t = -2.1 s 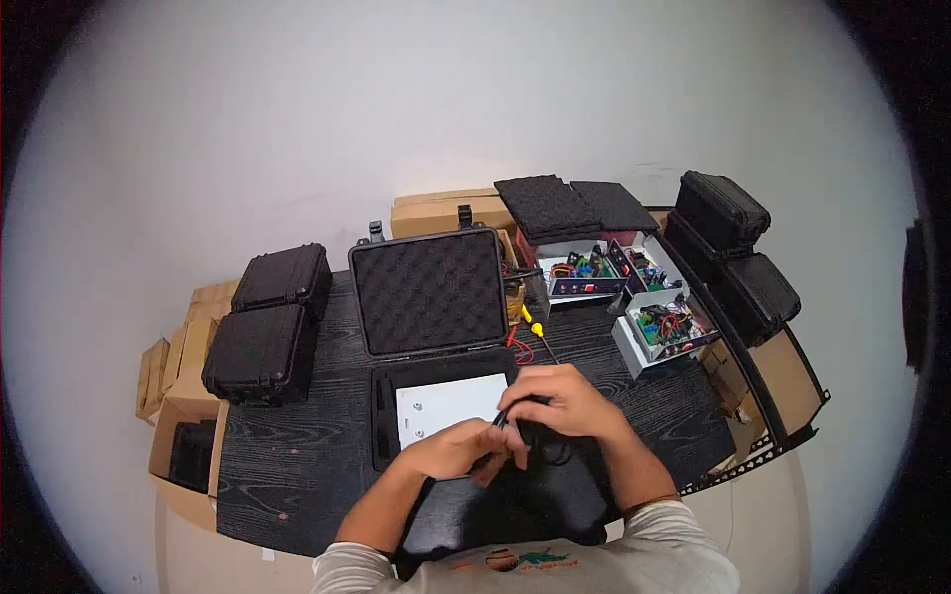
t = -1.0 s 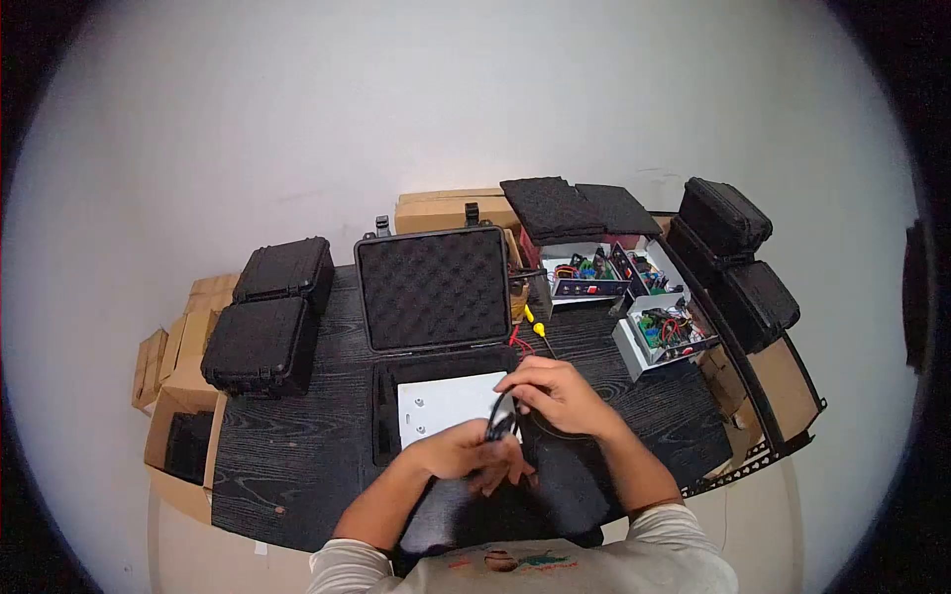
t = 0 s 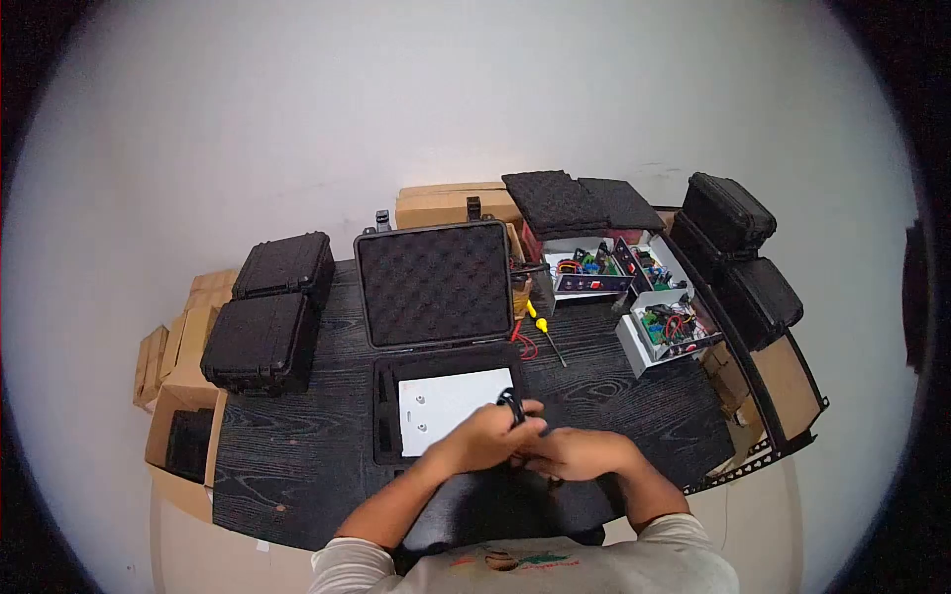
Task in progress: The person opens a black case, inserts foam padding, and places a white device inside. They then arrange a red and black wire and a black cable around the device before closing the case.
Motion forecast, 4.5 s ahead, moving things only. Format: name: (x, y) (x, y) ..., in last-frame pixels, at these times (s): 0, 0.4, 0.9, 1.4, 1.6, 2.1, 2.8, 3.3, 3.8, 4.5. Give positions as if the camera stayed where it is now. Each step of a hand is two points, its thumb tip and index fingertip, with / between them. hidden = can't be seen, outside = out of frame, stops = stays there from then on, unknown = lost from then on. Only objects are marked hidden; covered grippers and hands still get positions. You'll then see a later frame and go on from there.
coiled black cable bundle: (513, 408) (531, 442) (397, 360) (369, 359) (372, 364) (383, 364) (399, 365) (396, 366) (394, 369) (394, 378)
left hand: (536, 419)/(537, 411) (528, 414)/(536, 460) (405, 374)/(404, 368) (377, 367)/(374, 365) (379, 375)/(373, 373) (383, 375)/(379, 362) (395, 368)/(393, 358) (396, 377)/(391, 356) (392, 384)/(381, 372) (394, 402)/(385, 379)
right hand: (529, 468)/(520, 463) (544, 459)/(534, 440) (414, 349)/(411, 340) (385, 355)/(377, 351) (387, 362)/(378, 355) (404, 361)/(394, 341) (449, 365)/(444, 362) (443, 371)/(443, 367) stops

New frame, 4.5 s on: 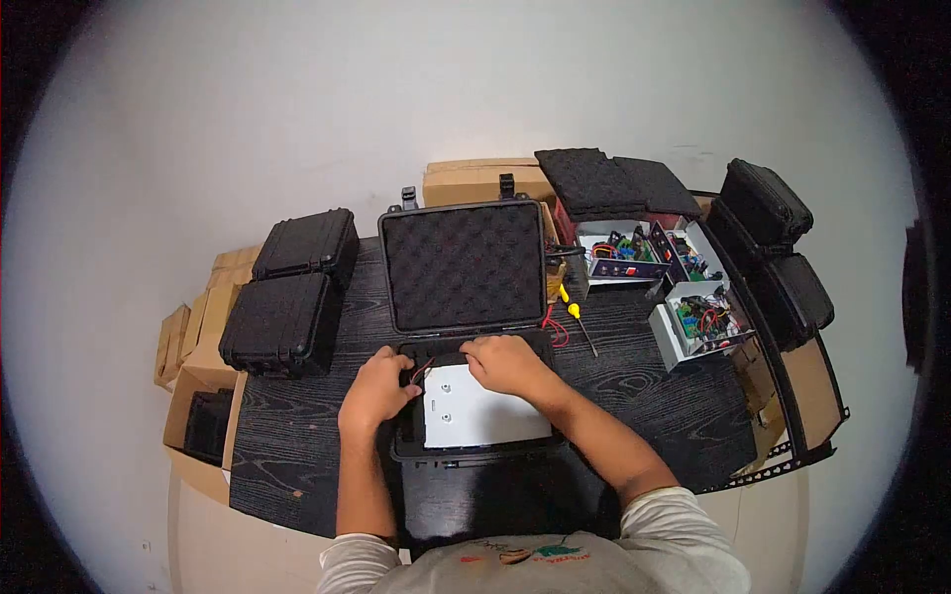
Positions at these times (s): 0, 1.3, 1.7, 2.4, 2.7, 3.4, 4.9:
red and black alligator clip leads: hidden hidden (561, 209) (593, 285) (540, 347) (518, 375) (514, 341)
left hand: (418, 391)/(409, 366) (434, 363)/(427, 358) (435, 366)/(428, 358) (467, 383)/(461, 346) (520, 403)/(517, 347) (518, 407)/(517, 398) (470, 356)/(463, 356)
right hand: (471, 359)/(470, 352) (566, 250)/(562, 243) (544, 229)/(554, 227) (624, 240)/(610, 233) (564, 302)/(547, 295) (531, 337)/(519, 331) (563, 305)/(563, 300)

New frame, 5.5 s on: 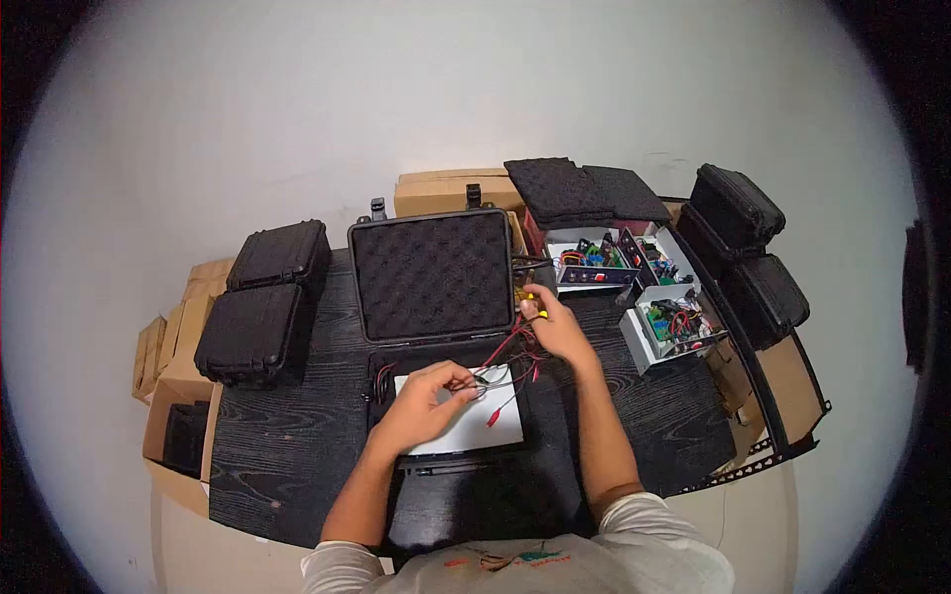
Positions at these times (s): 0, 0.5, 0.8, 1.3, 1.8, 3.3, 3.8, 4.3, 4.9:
red and black alligator clip leads: (501, 359) (505, 361) (514, 352) (505, 355) (515, 355) (511, 388) (443, 407) (471, 347) (482, 357)
left hand: (473, 394)/(469, 385) (477, 397)/(478, 386) (468, 386)/(468, 378) (406, 339)/(418, 345) (398, 345)/(405, 347) (408, 347)/(411, 363) (424, 351)/(434, 367) (445, 365)/(452, 388) (428, 360)/(439, 387)
right hand: (525, 304)/(526, 290) (533, 290)/(521, 275) (568, 279)/(560, 255) (563, 339)/(567, 336) (597, 309)/(607, 307) (610, 286)/(610, 284) (460, 405)/(456, 380) (496, 339)/(500, 347) (528, 352)/(549, 355)

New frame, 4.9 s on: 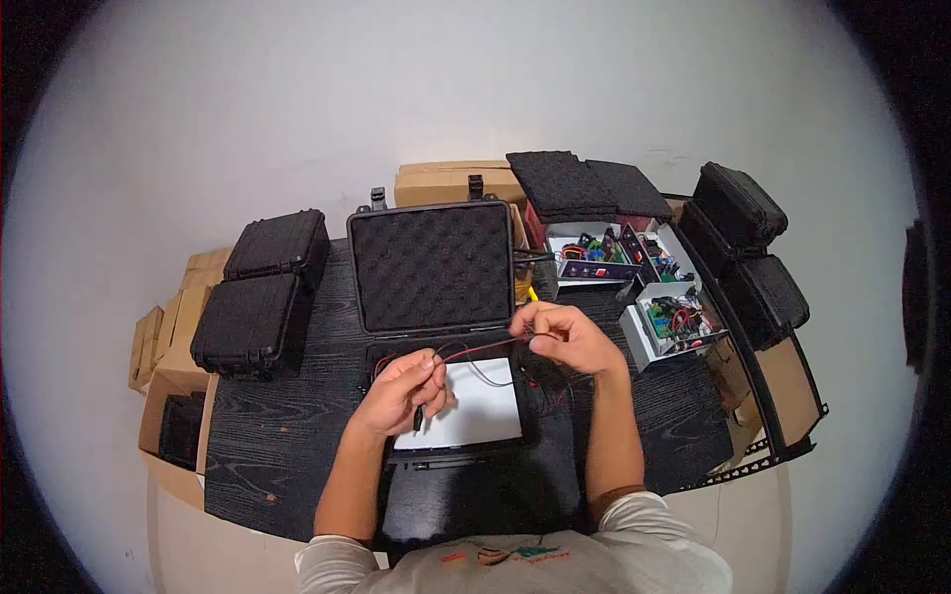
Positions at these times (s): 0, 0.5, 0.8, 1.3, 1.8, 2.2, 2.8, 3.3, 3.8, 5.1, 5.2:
red and black alligator clip leads: (483, 350) (484, 351) (496, 336) (489, 350) (492, 358) (492, 350) (476, 355) (488, 339) (484, 352) (471, 353) (467, 352)
left hand: (427, 353)/(438, 381) (417, 350)/(424, 375) (424, 348)/(436, 366) (451, 362)/(467, 377) (461, 371)/(472, 393) (452, 363)/(467, 380) (456, 390)/(470, 396) (454, 371)/(467, 394) (463, 368)/(481, 376) (428, 362)/(465, 361) (403, 345)/(436, 327)
right hand: (530, 347)/(551, 350) (528, 366)/(551, 358) (567, 322)/(572, 317) (521, 345)/(515, 314) (496, 343)/(496, 342) (486, 360)/(481, 338) (490, 344)/(491, 338) (510, 341)/(503, 317) (497, 343)/(494, 338) (470, 354)/(463, 348) (470, 356)/(465, 353)

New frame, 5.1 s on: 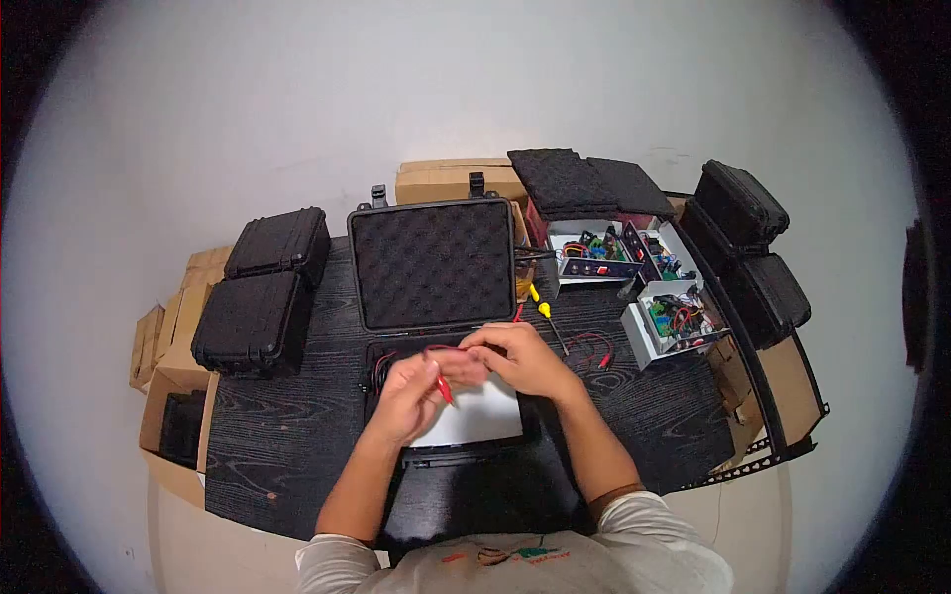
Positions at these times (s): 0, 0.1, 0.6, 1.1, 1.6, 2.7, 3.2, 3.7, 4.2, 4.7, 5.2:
red and black alligator clip leads: (473, 350) (468, 350) (458, 378) (467, 367) (450, 360) (488, 344) (486, 332) (485, 302) (485, 316) (475, 334) (474, 300)
left hand: (429, 360)/(467, 359) (404, 343)/(437, 325) (436, 343)/(450, 331) (453, 368)/(464, 409) (364, 330)/(393, 312) (415, 347)/(420, 392) (378, 331)/(390, 369) (414, 338)/(420, 378) (377, 326)/(386, 367) (378, 327)/(389, 369) (349, 317)/(364, 351)
right hand: (471, 352)/(465, 346) (471, 354)/(466, 350) (463, 391)/(465, 388) (476, 362)/(474, 355) (471, 376)/(471, 372) (524, 336)/(521, 337) (547, 330)/(546, 334) (553, 294)/(551, 302) (565, 296)/(568, 303) (511, 358)/(521, 352) (535, 298)/(526, 302)

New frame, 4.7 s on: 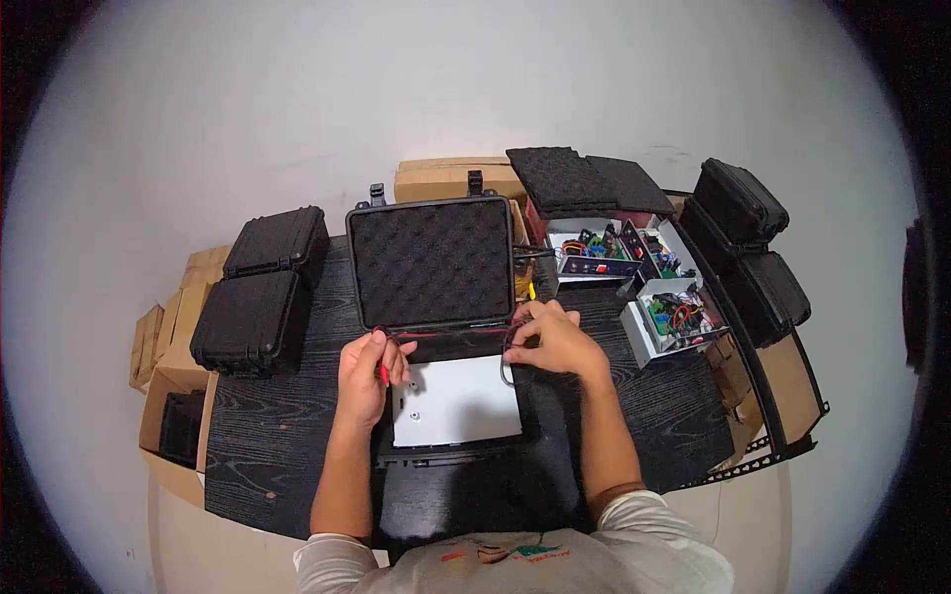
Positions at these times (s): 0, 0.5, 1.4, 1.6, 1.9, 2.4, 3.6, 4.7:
red and black alligator clip leads: (473, 333) (471, 298) (484, 311) (490, 310) (494, 308) (474, 348) (468, 332) (474, 387)
left hand: (376, 326)/(386, 367) (347, 315)/(362, 350) (339, 313)/(354, 345) (334, 313)/(350, 345) (346, 313)/(359, 345) (418, 340)/(418, 374) (382, 329)/(380, 363) (437, 359)/(443, 395)
right hand: (509, 356)/(520, 350) (533, 296)/(524, 300) (579, 270)/(559, 287) (621, 256)/(599, 269) (640, 266)/(616, 271) (557, 380)/(511, 343) (532, 323)/(533, 315) (511, 349)/(504, 313)

